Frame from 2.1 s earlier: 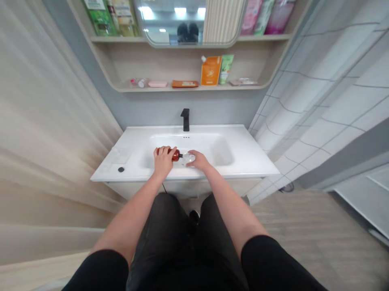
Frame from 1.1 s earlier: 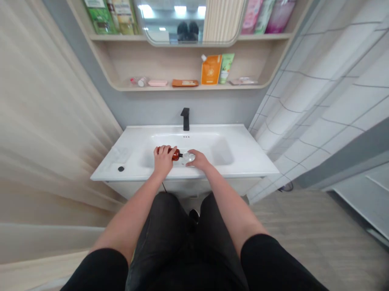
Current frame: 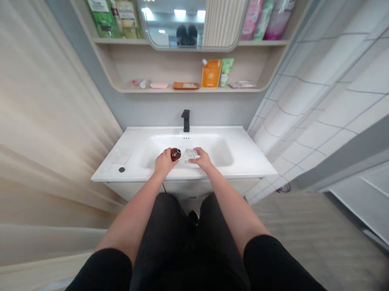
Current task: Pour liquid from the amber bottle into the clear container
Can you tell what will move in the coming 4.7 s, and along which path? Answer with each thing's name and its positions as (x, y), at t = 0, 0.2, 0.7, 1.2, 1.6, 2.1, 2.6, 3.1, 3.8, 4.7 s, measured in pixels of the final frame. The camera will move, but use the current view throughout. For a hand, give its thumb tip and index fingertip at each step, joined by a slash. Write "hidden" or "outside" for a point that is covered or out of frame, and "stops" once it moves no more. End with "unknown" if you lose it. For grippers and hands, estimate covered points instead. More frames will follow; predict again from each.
amber bottle: (174, 154) (175, 155) (176, 156) (176, 155) (172, 154) (184, 157) (189, 157) (189, 158) (149, 161) (124, 160)
clear square bottle: (191, 155) (204, 151) (251, 160) stops
left hand: (177, 161)/(172, 151) (177, 161)/(173, 151) (178, 162)/(173, 150) (179, 161)/(173, 150) (178, 158)/(170, 148) (191, 163)/(183, 151) (141, 168)/(138, 165) (109, 166)/(101, 167) (101, 171)/(97, 171) (92, 169)/(91, 168)
right hand: (189, 160)/(193, 151) (202, 155)/(208, 147) (248, 159)/(258, 155) (253, 158)/(268, 152) (234, 165)/(234, 162) (180, 168)/(184, 150) (183, 165)/(188, 150) (183, 166)/(187, 151) (142, 171)/(149, 154) (165, 164)/(166, 157)

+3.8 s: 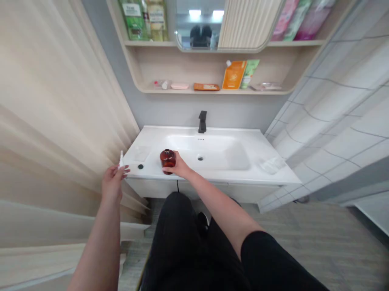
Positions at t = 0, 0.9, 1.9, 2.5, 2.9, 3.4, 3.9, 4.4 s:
amber bottle: (168, 160) (145, 158) stops
clear square bottle: (272, 165) (272, 165) (241, 162) (206, 165) (204, 174) (207, 185) (209, 185) (211, 187)
white pump top with tube: (121, 162) (118, 165) (211, 147) (196, 150) (203, 169) (206, 183) (211, 181) (211, 180)
left hand: (125, 167)/(121, 167) (120, 165)/(118, 163) (211, 149)/(205, 145) (197, 152)/(194, 148) (204, 170)/(205, 169) (204, 182)/(215, 181) (209, 183)/(204, 169) (211, 180)/(205, 176)
right hand: (162, 170)/(168, 154) (185, 165)/(185, 158) (236, 165)/(243, 157) (201, 173)/(205, 160) (198, 182)/(203, 167) (201, 193)/(204, 175) (203, 197)/(206, 176) (204, 196)/(207, 175)

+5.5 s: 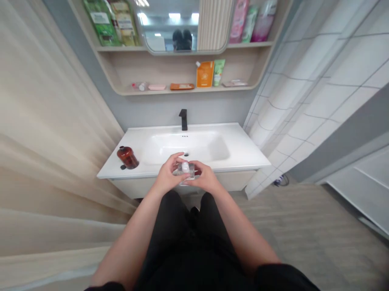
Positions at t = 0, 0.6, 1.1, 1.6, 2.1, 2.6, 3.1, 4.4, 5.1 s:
clear square bottle: (187, 172) (193, 172) (242, 148) (241, 144) (240, 141) stops
white pump top with tube: (185, 167) (193, 166) (246, 145) (245, 140) (244, 135) stops
left hand: (188, 172)/(183, 153) (181, 170)/(180, 156) (167, 162)/(165, 159) (167, 161)/(165, 164) (161, 160)/(162, 159) (113, 159)/(111, 146) unknown
right hand: (183, 183)/(186, 165) (192, 179)/(194, 163) (235, 148)/(247, 146) unknown

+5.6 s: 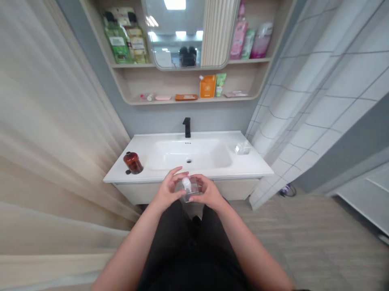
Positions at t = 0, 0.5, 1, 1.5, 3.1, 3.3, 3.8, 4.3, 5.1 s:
amber bottle: (134, 163) (134, 163) (134, 163) (134, 163) (134, 163) (133, 162) (159, 154) (176, 155) (177, 157)
clear square bottle: (190, 191) (192, 190) (190, 191) (189, 190) (204, 158) (204, 158) (204, 158) (199, 161) (191, 160)
white pump top with tube: (186, 184) (187, 182) (184, 183) (171, 177) (115, 169) hidden hidden hidden hidden
left hand: (186, 192)/(180, 169) (190, 190)/(184, 171) (187, 188)/(185, 173) (174, 180)/(172, 171) (123, 166)/(113, 160) (139, 164)/(122, 156) (164, 156)/(156, 150) (181, 161)/(175, 152) (178, 161)/(177, 151)
right hand: (189, 201)/(191, 179) (189, 201)/(192, 179) (188, 203)/(190, 181) (184, 200)/(187, 181) (201, 160)/(207, 154) (201, 161)/(206, 154) (201, 161)/(205, 154) (197, 164)/(200, 155) (188, 166)/(190, 156)

